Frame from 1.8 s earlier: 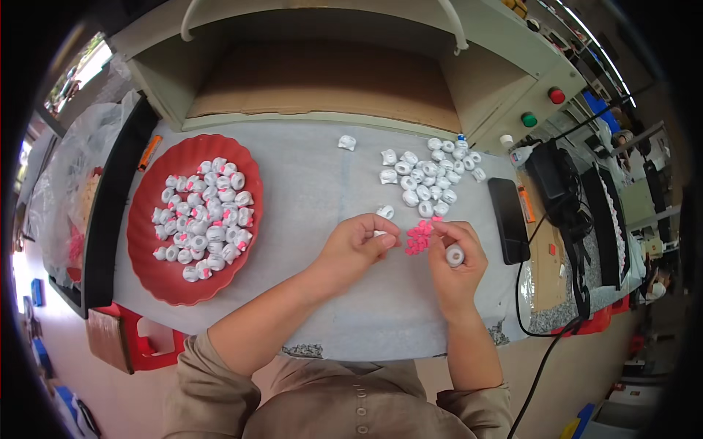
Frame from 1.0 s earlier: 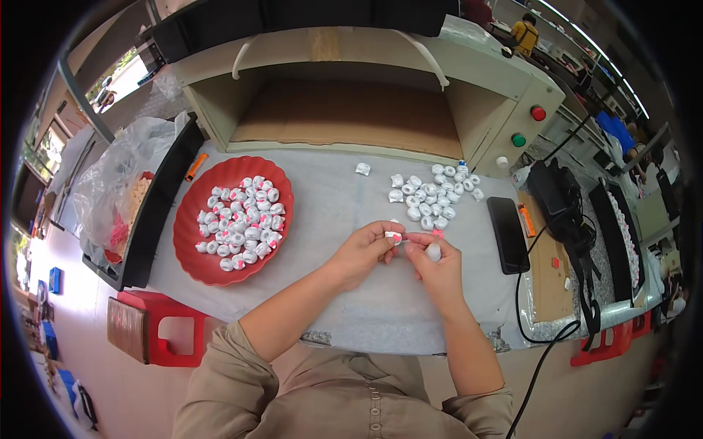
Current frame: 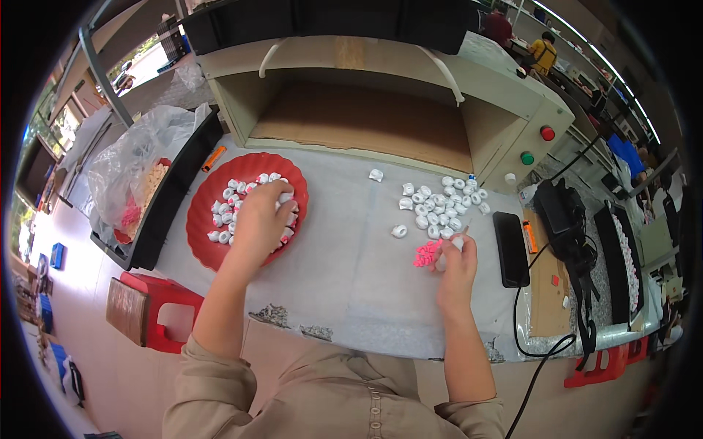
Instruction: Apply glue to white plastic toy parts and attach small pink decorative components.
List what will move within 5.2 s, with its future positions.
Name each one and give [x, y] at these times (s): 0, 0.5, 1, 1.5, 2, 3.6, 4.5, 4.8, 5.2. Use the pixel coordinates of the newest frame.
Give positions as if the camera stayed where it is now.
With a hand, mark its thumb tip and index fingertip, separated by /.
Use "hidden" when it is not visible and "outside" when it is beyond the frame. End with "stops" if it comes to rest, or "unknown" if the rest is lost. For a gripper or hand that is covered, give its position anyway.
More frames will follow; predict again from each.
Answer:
small translucent glue bottle: [453, 249] [458, 246] [448, 256] [449, 257] [448, 259] [446, 262] [448, 262] [449, 267] [439, 265]
white plastic toy head: [399, 230] [399, 227] [395, 242] stops
left hand: [290, 202]/[288, 189] [400, 232]/[397, 219] [388, 234]/[399, 234] stops
right hand: [445, 241]/[450, 237] [456, 233]/[456, 230] [438, 257]/[450, 248] [442, 256]/[450, 250] [439, 257]/[451, 250] [435, 260]/[449, 252] [437, 259]/[450, 252] [433, 263]/[450, 254] [422, 265]/[444, 253]

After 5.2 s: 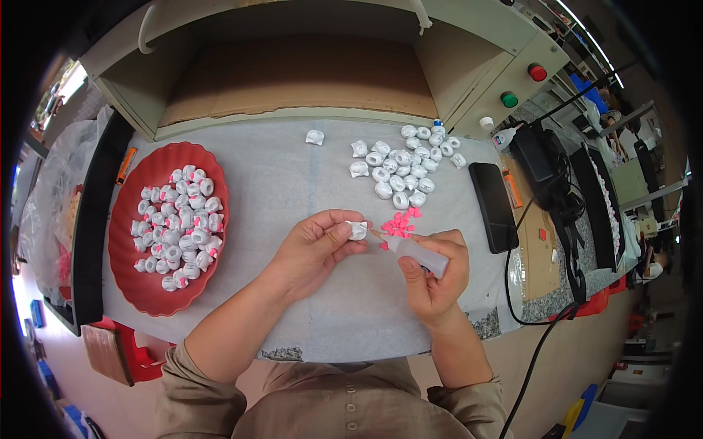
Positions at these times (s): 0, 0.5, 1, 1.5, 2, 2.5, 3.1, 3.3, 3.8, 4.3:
small translucent glue bottle: [421, 256] [457, 217] [453, 233] [436, 240] [435, 227] [402, 238] [401, 240] [401, 238] [394, 244] [392, 246]
white plastic toy head: [355, 228] [355, 227] [355, 224] [358, 228] [361, 233] [366, 240] [365, 239] [364, 239] [355, 236] [355, 240]
tiny pink decorative piece: hidden hidden hidden hidden [406, 227] [369, 246] [367, 243] [367, 240] hidden hidden
right hand: [397, 256]/[425, 240] [455, 217]/[462, 210] [442, 233]/[445, 226] [423, 241]/[423, 230] [409, 232]/[409, 224] [376, 250]/[383, 235] [376, 243]/[379, 230] [376, 236]/[378, 233] [369, 245]/[371, 239] [367, 248]/[368, 240]

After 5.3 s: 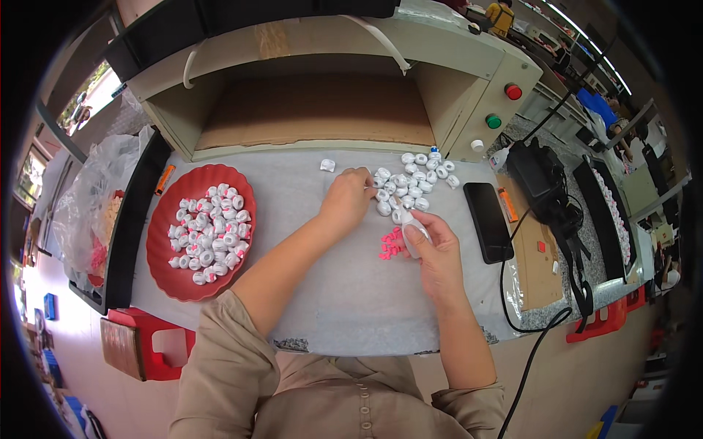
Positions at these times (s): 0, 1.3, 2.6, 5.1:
small translucent glue bottle: [414, 228] [430, 242] [420, 246] [418, 244]
left hand: [371, 189]/[370, 180] [354, 230]/[371, 229] unknown
right hand: [410, 227]/[415, 221] [429, 239]/[439, 225] [411, 248]/[424, 233] [411, 243]/[421, 233]

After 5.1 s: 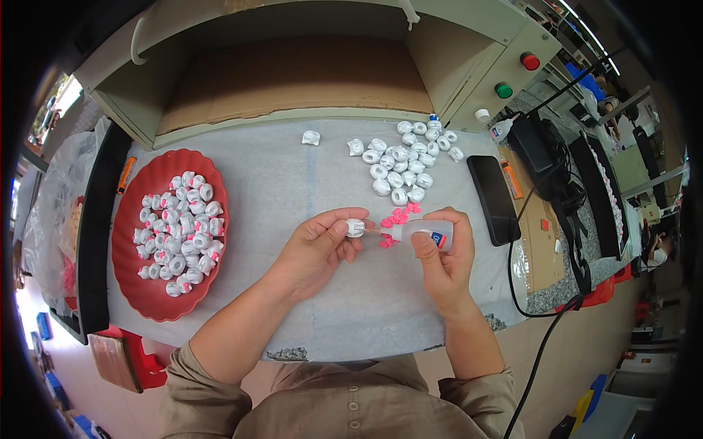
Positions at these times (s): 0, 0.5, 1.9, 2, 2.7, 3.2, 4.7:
small translucent glue bottle: [425, 233] [429, 232] [425, 240] [430, 239] [420, 232] [417, 236] [404, 235]
tiny pink decorative piece: hidden hidden [402, 237] [404, 236] [391, 223] [387, 235] hidden
right hand: [418, 233]/[427, 219] [421, 232]/[432, 218] [404, 243]/[404, 232] [406, 242]/[407, 231] [397, 224]/[394, 216] [393, 229]/[389, 223] [377, 228]/[375, 228]

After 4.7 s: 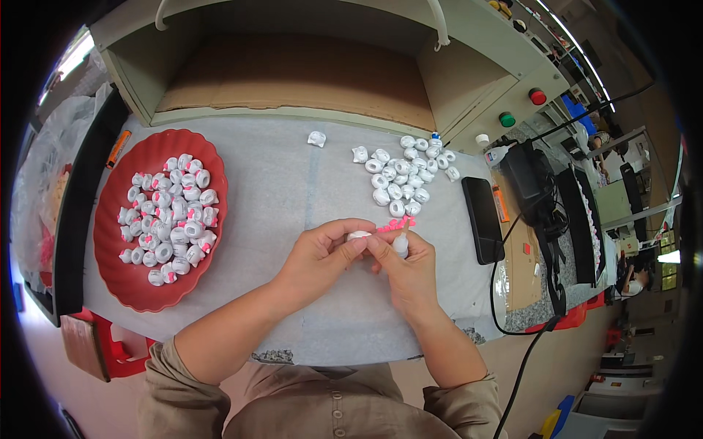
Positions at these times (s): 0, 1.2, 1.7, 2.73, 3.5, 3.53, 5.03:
small translucent glue bottle: [401, 246] [417, 245] [397, 242] [399, 237] [438, 249] [437, 250] [423, 262]
white plastic toy head: [359, 236] [342, 236] [353, 232] hidden hidden hidden hidden
white plastic toy head: [316, 138] [316, 138] [316, 138] hidden [351, 238] stops
left hand: [363, 241]/[375, 229] [359, 242]/[362, 238] [356, 232]/[369, 224] [318, 134]/[316, 122] [342, 233]/[360, 228] stops
right hand: [376, 236]/[372, 236] [398, 231]/[395, 229] [369, 242]/[365, 233] [407, 228]/[399, 220] [438, 244]/[442, 233] [436, 246]/[440, 234] [406, 261]/[427, 247]

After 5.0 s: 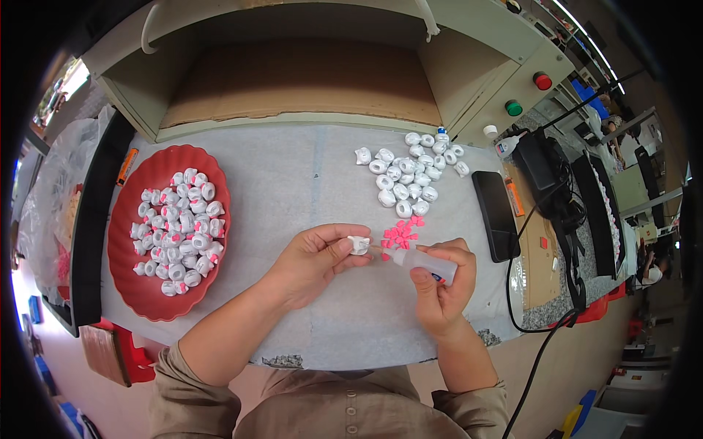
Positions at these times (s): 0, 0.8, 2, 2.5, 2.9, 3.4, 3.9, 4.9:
small translucent glue bottle: [428, 264] [433, 260] [436, 255] [434, 237] [432, 255] [433, 252] [413, 257] [408, 253]
left hand: [351, 239]/[367, 233] [349, 239]/[364, 230] [351, 240]/[367, 231] [348, 232]/[364, 225] [349, 229]/[364, 222] [349, 230]/[366, 223] [352, 235]/[369, 227] [363, 254]/[381, 243]
right hand: [411, 265]/[433, 249] [418, 261]/[437, 246] [430, 248]/[441, 239] [437, 231]/[445, 216] [410, 250]/[415, 244] [408, 252]/[412, 244] [405, 256]/[406, 243] [376, 261]/[387, 248]

